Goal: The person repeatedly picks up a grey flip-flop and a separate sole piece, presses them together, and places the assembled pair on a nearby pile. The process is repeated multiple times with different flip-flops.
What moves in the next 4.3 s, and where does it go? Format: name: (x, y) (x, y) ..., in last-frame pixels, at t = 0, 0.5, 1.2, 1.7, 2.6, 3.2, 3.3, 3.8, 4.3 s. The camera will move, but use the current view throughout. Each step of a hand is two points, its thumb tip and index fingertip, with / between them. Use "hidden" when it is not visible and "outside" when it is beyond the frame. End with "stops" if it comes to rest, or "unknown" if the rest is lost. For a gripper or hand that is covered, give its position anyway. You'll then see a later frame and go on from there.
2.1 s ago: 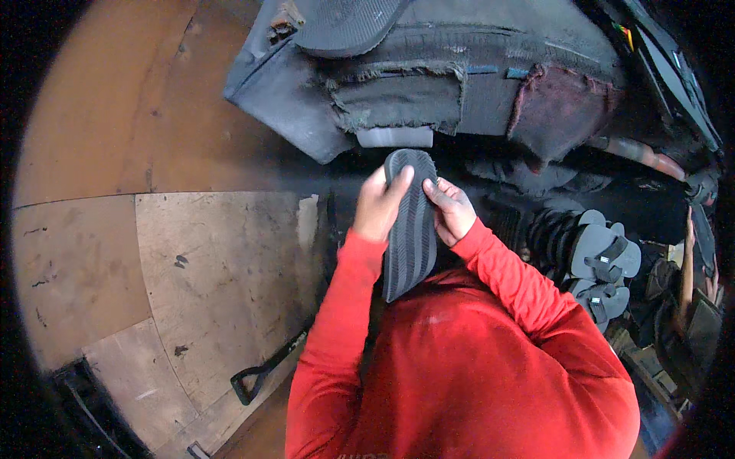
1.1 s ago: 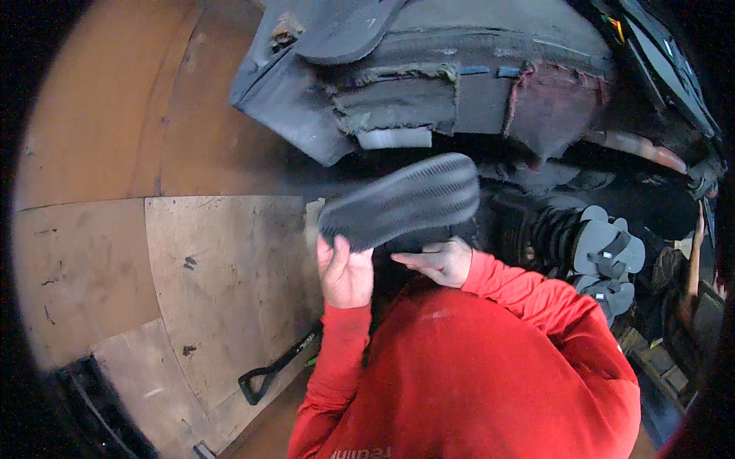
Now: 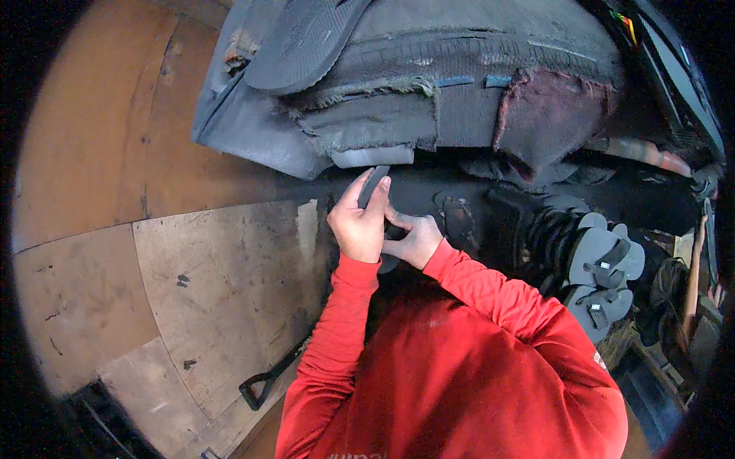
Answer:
grey flip-flop with black strap: (379, 207) (416, 188) (330, 242) (509, 96) (506, 108) (458, 104) (455, 118) (627, 277) (607, 258)
grey flip-flop with black strap: (308, 37) (308, 37) (308, 37) (308, 37) (400, 112) (355, 64) (385, 78) (612, 287) (591, 286)
left hand: (383, 180)/(373, 170) (372, 202)/(361, 187) (283, 317)/(261, 303) (383, 257)/(376, 214) (414, 242)/(370, 179) (438, 118)/(395, 87) (430, 133)/(404, 110) (612, 311)/(624, 285) (561, 287)/(549, 290)
right hand: (374, 247)/(383, 191) (423, 217)/(390, 183) (346, 278)/(296, 274) (519, 237)/(496, 179) (499, 237)/(508, 183) (452, 232)/(475, 175) (452, 242)/(467, 185) (633, 303)/(641, 289) (614, 279)/(625, 267)

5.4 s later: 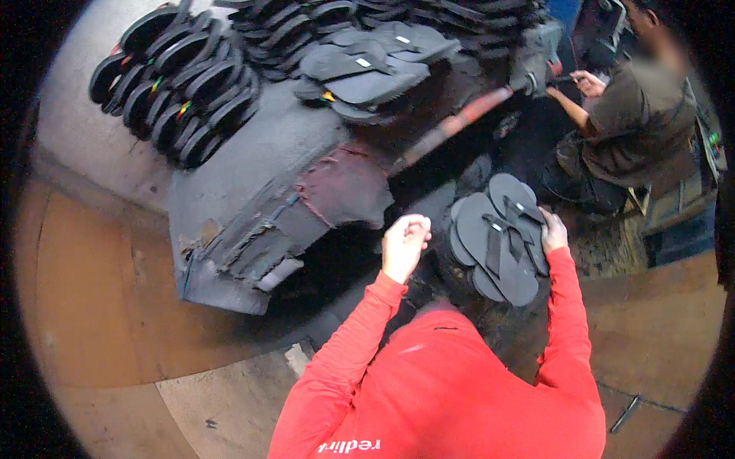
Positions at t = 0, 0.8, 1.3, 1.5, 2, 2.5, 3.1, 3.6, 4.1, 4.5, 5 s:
grey flip-flop with black strap: (521, 218) (507, 205) stops
grey flip-flop with rough edges: (364, 71) (346, 265) (313, 305) (310, 298) (325, 304) (312, 301) (322, 295) (309, 315) (315, 306) (319, 306) (310, 311)
left hand: (425, 220)/(424, 218) (284, 308)/(290, 312) (307, 298)/(296, 294) (300, 287)/(295, 288) (305, 278)/(307, 288) (302, 306)/(293, 298) (307, 278)/(306, 285) (311, 332)/(294, 326) (306, 309)/(287, 300) (310, 304)/(294, 295) (304, 328)/(281, 313)
right hand: (543, 225)/(540, 205) (504, 192)/(512, 167) (335, 337)/(307, 296) (326, 325)/(302, 290) (330, 320)/(314, 295) (333, 319)/(307, 308) (333, 315)/(313, 293) (335, 328)/(312, 320) (314, 290)/(310, 292) (329, 294)/(326, 301) (315, 293)/(313, 295)

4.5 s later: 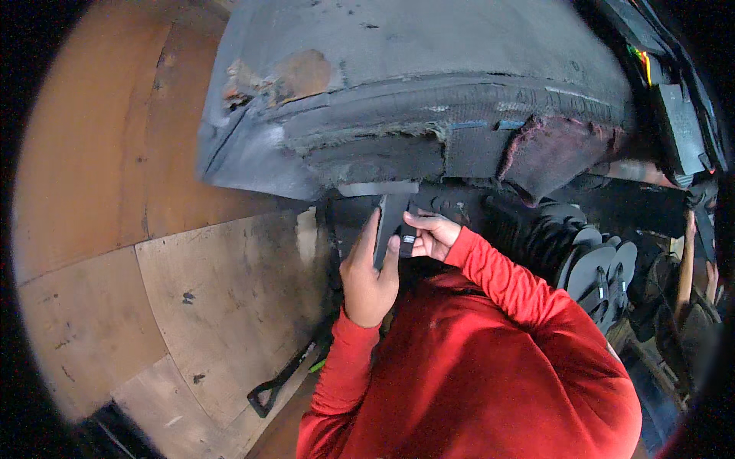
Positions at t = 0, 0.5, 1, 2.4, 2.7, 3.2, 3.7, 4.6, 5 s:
grey flip-flop with rough edges: (392, 227) (384, 240) (376, 283) (384, 257) (389, 248) (393, 254) (399, 218) (388, 276) (410, 233)
left hand: (393, 237)/(376, 210) (375, 274)/(354, 241) (381, 356)/(350, 325) (369, 310)/(349, 286) (393, 268)/(372, 228) (404, 204)/(404, 195) (399, 224)/(379, 205) (396, 217)/(401, 211) (410, 242)/(400, 203)
right hand: (407, 214)/(395, 216) (401, 216)/(391, 209) (389, 264)/(390, 206) (397, 246)/(403, 186) (400, 272)/(396, 203) (392, 242)/(388, 216) (405, 223)/(398, 200) (389, 245)/(385, 225) (411, 256)/(409, 191)

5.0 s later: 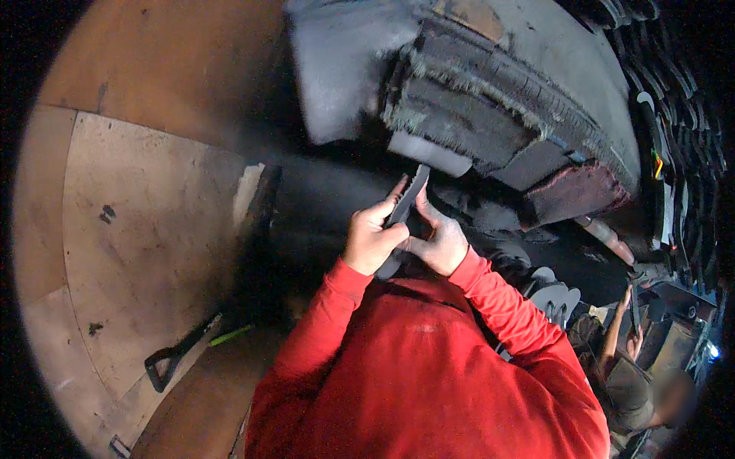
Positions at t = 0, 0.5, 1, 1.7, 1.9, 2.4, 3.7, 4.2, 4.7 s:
grey flip-flop with rough edges: (402, 218) (399, 197) (395, 198) (397, 199) (378, 202) (391, 193) (371, 244) (359, 191) (397, 194)
left hand: (398, 227)/(401, 184) (414, 192)/(396, 166) (412, 171)/(391, 176) (378, 214)/(370, 192) (390, 212)/(375, 191) (408, 185)/(398, 175) (339, 314)/(327, 289) (391, 197)/(379, 164) (398, 186)/(394, 177)
right hand: (396, 242)/(417, 176) (384, 207)/(390, 185) (374, 230)/(379, 190) (416, 201)/(410, 196) (400, 182)/(393, 163) (406, 189)/(391, 189) (378, 246)/(421, 181) (374, 172)/(360, 159) (416, 189)/(403, 195)

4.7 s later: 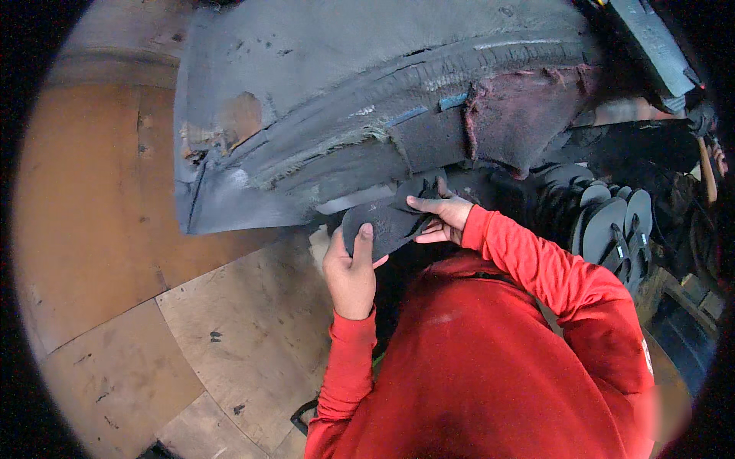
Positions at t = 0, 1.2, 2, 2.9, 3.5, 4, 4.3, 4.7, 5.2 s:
grey flip-flop with rough edges: (390, 218) (397, 260) (409, 261) (389, 292) (413, 241) (389, 279) (398, 275) (408, 220) (387, 231)
left hand: (366, 226)/(365, 216) (389, 243)/(379, 218) (397, 218)/(396, 191) (385, 227)/(375, 208) (414, 246)/(395, 199) (381, 241)/(360, 211) (390, 216)/(382, 200) (404, 245)/(391, 200) (382, 216)/(370, 205)
right hand: (409, 199)/(417, 200) (412, 274)/(389, 212) (401, 244)/(386, 200) (389, 263)/(367, 223) (426, 262)/(400, 190) (395, 281)/(368, 233) (397, 257)/(377, 219) (430, 253)/(397, 214) (396, 269)/(383, 233)

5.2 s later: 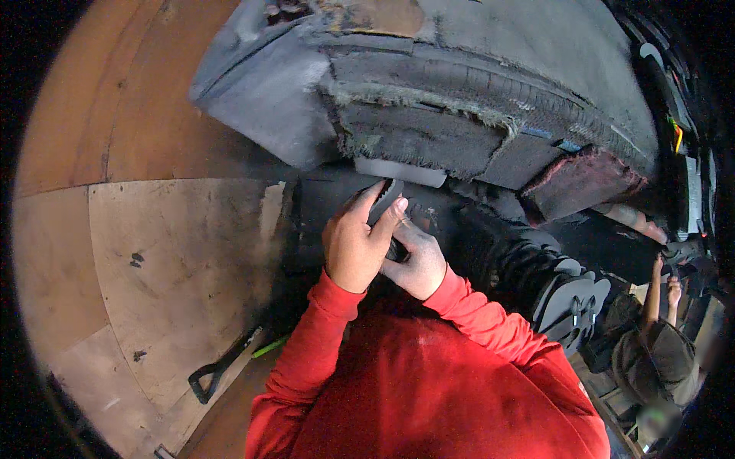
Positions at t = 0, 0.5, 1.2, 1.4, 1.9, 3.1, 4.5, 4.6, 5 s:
grey flip-flop with rough edges: (388, 218) (390, 215) (381, 221) (322, 239) (447, 232) (387, 242) (388, 249) (404, 246) (416, 215)
left hand: (398, 201)/(382, 184) (400, 200)/(386, 191) (322, 266)/(317, 234) (247, 317)/(238, 283) (364, 239)/(368, 212) (395, 199)/(399, 194) (396, 186)/(399, 178) (392, 201)/(390, 187) (402, 201)/(403, 189)
right hand: (376, 259)/(379, 218) (376, 264)/(379, 225) (357, 268)/(320, 253) (297, 316)/(250, 306) (485, 259)/(485, 236) (415, 213)/(419, 215) (415, 208)/(404, 198) (406, 203)/(396, 196) (405, 246)/(421, 201)

